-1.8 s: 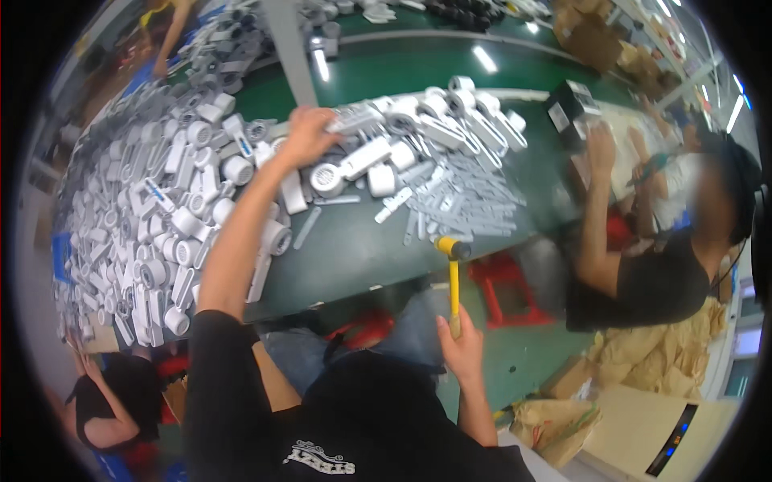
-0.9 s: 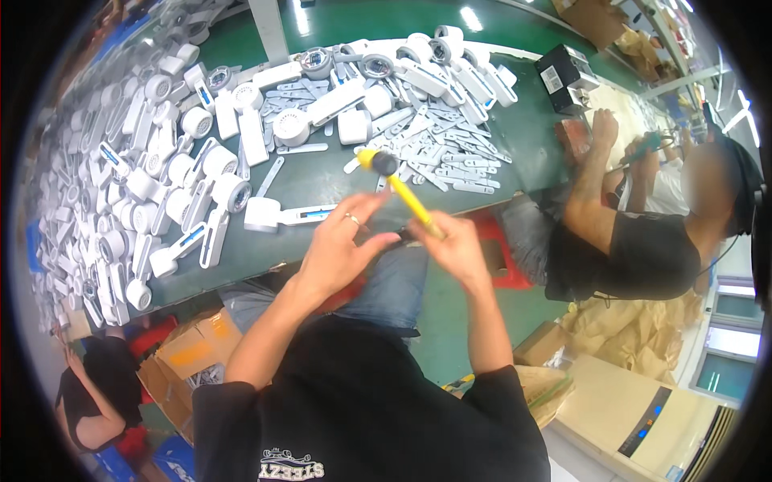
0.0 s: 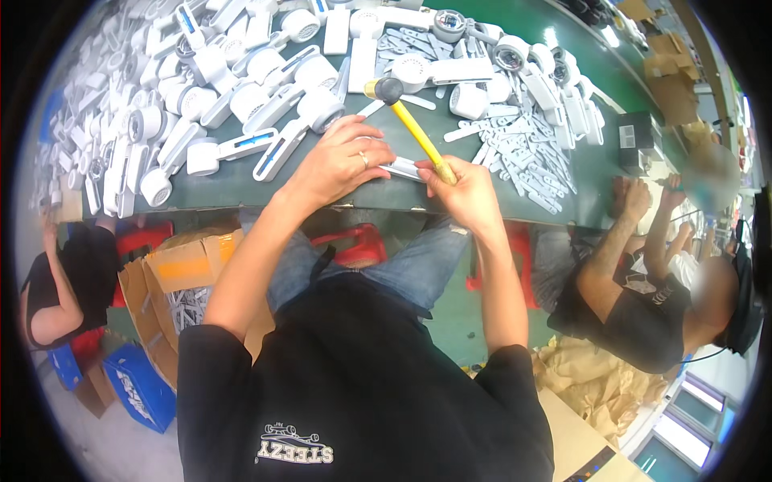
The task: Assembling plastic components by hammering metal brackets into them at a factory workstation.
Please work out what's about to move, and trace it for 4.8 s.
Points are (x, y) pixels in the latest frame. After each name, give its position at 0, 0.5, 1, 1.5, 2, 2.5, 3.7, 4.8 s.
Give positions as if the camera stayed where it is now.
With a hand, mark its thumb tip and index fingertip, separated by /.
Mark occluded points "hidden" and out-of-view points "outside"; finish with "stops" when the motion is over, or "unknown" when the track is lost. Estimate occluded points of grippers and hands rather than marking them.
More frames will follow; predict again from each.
yellow-handled mallet: (413, 128) (437, 117) (478, 203) (446, 205) (465, 201) (465, 190) (426, 167) (485, 173)
white handheld fan body: (380, 160) (388, 160) (390, 160) (394, 162) (421, 161) (423, 162) (73, 231) hidden
flat gray cover strip: (402, 167) (406, 166) (408, 165) (411, 167) (402, 166) (406, 166) (77, 239) hidden
left hand: (382, 173)/(388, 148) (384, 170)/(398, 161) (382, 165)/(403, 159) (385, 163)/(408, 157) (381, 184)/(397, 160) (382, 182)/(394, 165) (79, 241)/(74, 248) (366, 127)/(374, 93)
right hand: (422, 173)/(418, 168) (419, 167)/(418, 167) (468, 265)/(476, 229) (447, 260)/(457, 225) (461, 262)/(469, 225) (455, 254)/(469, 216) (429, 219)/(432, 189) (463, 208)/(472, 195)

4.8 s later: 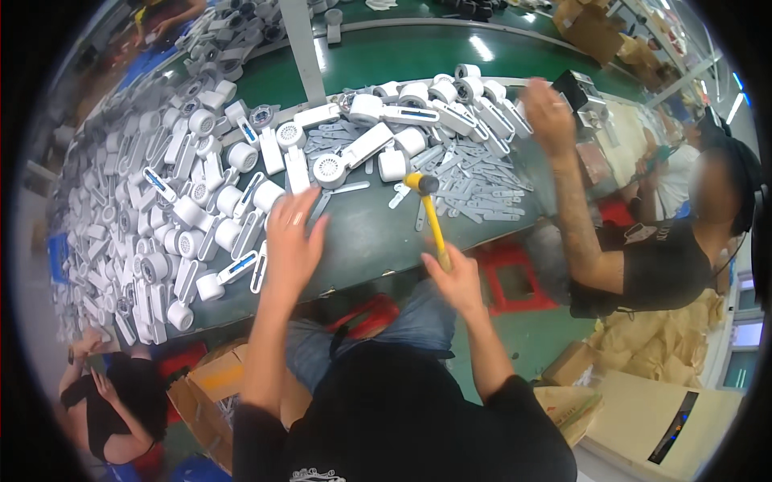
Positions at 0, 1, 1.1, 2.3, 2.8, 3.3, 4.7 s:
yellow-handled mallet: (432, 217) (435, 188) (444, 190) (382, 205) (397, 194) (407, 204) (435, 257)
white handheld fan body: (353, 154) (362, 246) (363, 246) (358, 246) (362, 242) (365, 245) (370, 236)
left hand: (318, 226)/(311, 197) (365, 234)/(361, 223) (372, 236)/(368, 223) (356, 253)/(356, 235) (363, 254)/(374, 241) (362, 252)/(373, 244) (347, 250)/(366, 236)
right hand: (424, 256)/(431, 240) (421, 234)/(427, 236) (421, 238)/(427, 240) (391, 246)/(387, 239) (390, 241)/(388, 239) (391, 236)/(385, 235) (443, 302)/(441, 273)

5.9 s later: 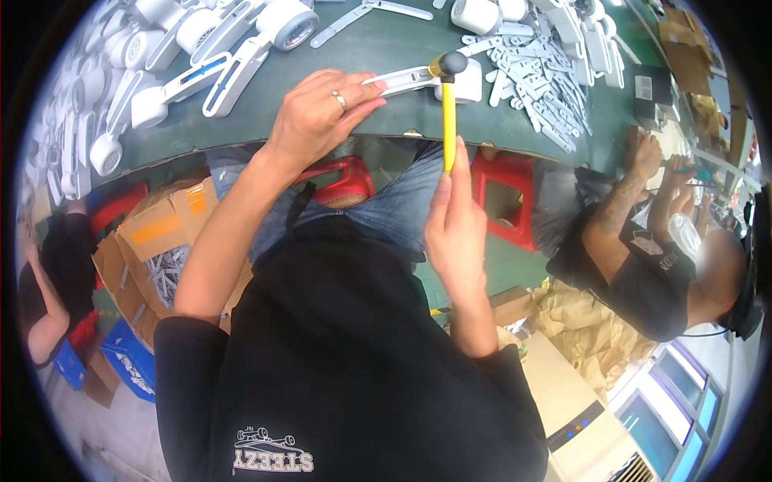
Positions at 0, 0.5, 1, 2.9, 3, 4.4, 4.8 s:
yellow-handled mallet: (449, 116) (459, 121) (430, 119) (404, 63) (402, 63) (485, 66) (448, 60)
white handheld fan body: hidden hidden hidden (355, 108) (359, 101) (364, 91) (363, 91)
flat gray cover strip: (401, 8) (401, 8) (401, 8) (401, 8) (401, 8) (408, 94) (393, 98)
left hand: (376, 104)/(380, 87) (377, 107)/(378, 93) (376, 101)/(379, 81) (354, 114)/(365, 79) (360, 113)/(373, 79) (368, 112)/(373, 62) (372, 107)/(378, 77)
right hand: (444, 183)/(461, 139) (452, 199)/(470, 154) (437, 185)/(449, 141) (398, 125)/(420, 110) (396, 125)/(422, 109) (440, 106)/(434, 106) (428, 111)/(421, 102)

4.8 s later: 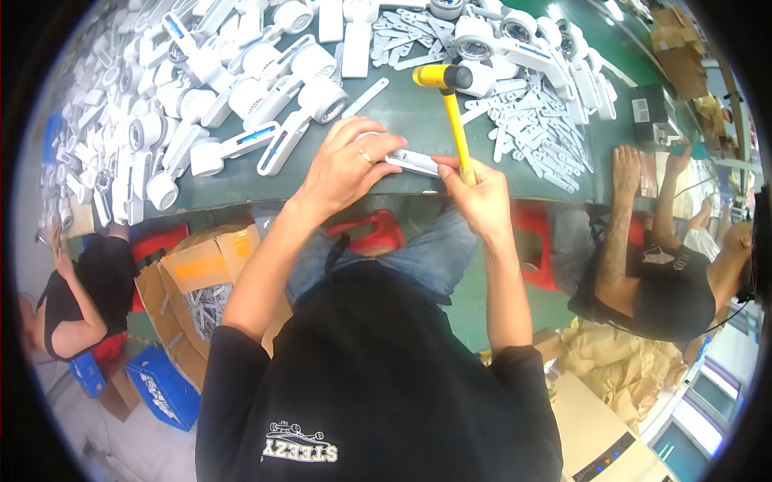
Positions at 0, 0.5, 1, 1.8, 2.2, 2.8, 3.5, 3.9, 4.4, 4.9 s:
yellow-handled mallet: (456, 123) (465, 125) (494, 192) (467, 204) (504, 201) (512, 188) (472, 188) (437, 178) (503, 9) (560, 139)
white handheld fan body: (388, 155) (393, 155) (404, 155) (405, 155) (418, 157) (439, 145) (435, 148) (442, 146) (167, 233) (106, 196)
white handheld fan body: (507, 49) (507, 49) (507, 49) (507, 49) (507, 49) (507, 49) (507, 49) (507, 49) (493, 93) (472, 152)
flat gray cover strip: (413, 160) (416, 162) (424, 160) (425, 160) (421, 179) (418, 145) (416, 149) (409, 151) (170, 261) (114, 202)
left hand: (396, 169)/(398, 144) (395, 169)/(406, 157) (399, 164)/(419, 159) (399, 160)/(417, 156) (409, 154)/(428, 156) (396, 165)/(408, 151) (395, 168)/(408, 150) (399, 165)/(400, 133) (175, 286)/(157, 280) (114, 212)/(110, 216)
right hand: (443, 169)/(437, 161) (438, 167)/(432, 163) (489, 245)/(501, 206) (474, 259)/(487, 219) (489, 254)/(498, 220) (476, 259)/(500, 221) (463, 259)/(479, 217) (449, 239)/(474, 192) (510, 53)/(519, 39) (518, 189)/(531, 172)

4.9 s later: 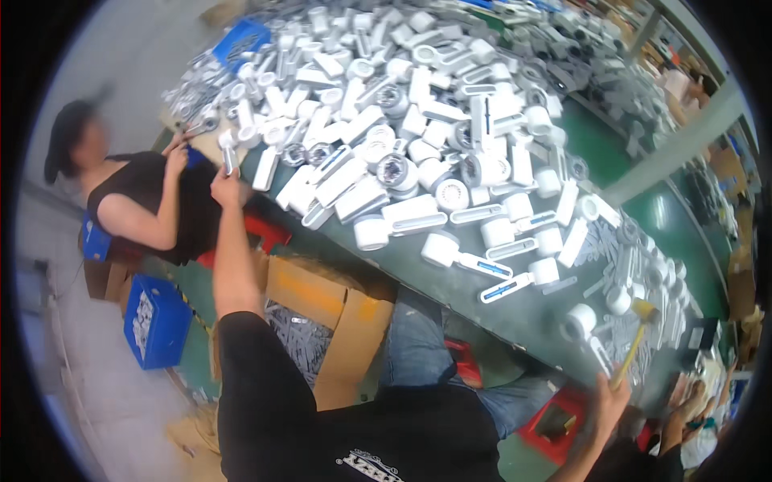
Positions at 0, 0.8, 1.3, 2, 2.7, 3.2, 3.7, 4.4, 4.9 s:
yellow-handled mallet: (635, 342) (614, 320) (595, 324) (576, 296) (584, 294) (575, 361) (573, 371) (597, 367) (596, 363)
white handheld fan body: (590, 337) (550, 319) (550, 319) (542, 312) (549, 318) (555, 320) (554, 320) (580, 324) (579, 325)
flat gray cover strip: (583, 272) (583, 272) (568, 321) (550, 320) (557, 324) (562, 328) (563, 328) (570, 324) (569, 319)
left hand: (227, 171)/(217, 169) (567, 284)/(568, 272) (563, 323)/(552, 322) (537, 322)/(550, 304) (542, 323)/(556, 321) (543, 322)/(557, 322) (542, 321)/(556, 321) (553, 322)/(568, 326) (544, 318)/(560, 311)
right hand: (599, 367)/(608, 357) (581, 334)/(585, 323) (566, 346)/(566, 329) (559, 330)/(556, 325) (557, 327)/(551, 322) (558, 401)/(574, 377) (549, 403)/(564, 379) (577, 404)/(586, 382) (564, 398)/(584, 377)

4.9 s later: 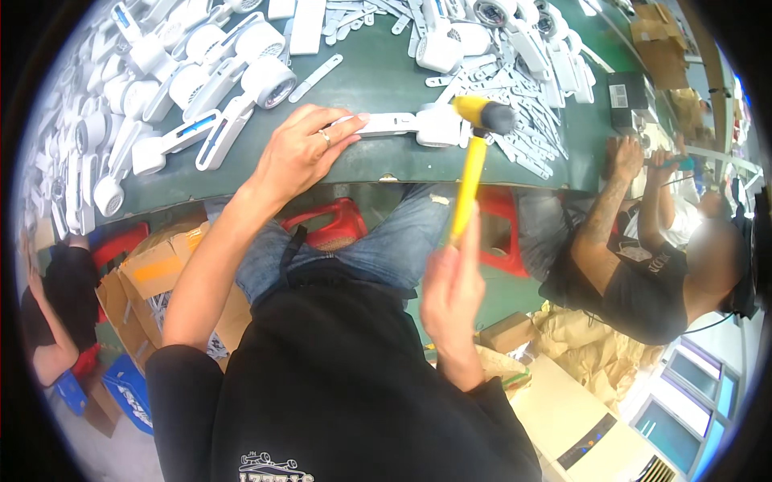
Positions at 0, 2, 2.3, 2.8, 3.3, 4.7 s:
yellow-handled mallet: (472, 171) (531, 85) (528, 37) (545, 23) (481, 131) (413, 87)
white handheld fan body: hidden hidden (486, 32) (488, 30) (384, 138) (361, 132)
left hand: (350, 140)/(364, 119) (48, 259)/(49, 263) (42, 243)/(37, 249) (140, 240)/(124, 219) (419, 97)/(433, 77) (361, 147)/(369, 131)
right hand: (440, 242)/(462, 198) (510, 132)/(533, 116) (507, 72)/(534, 58) (516, 65)/(530, 51) (440, 169)/(471, 137) (406, 143)/(404, 136)

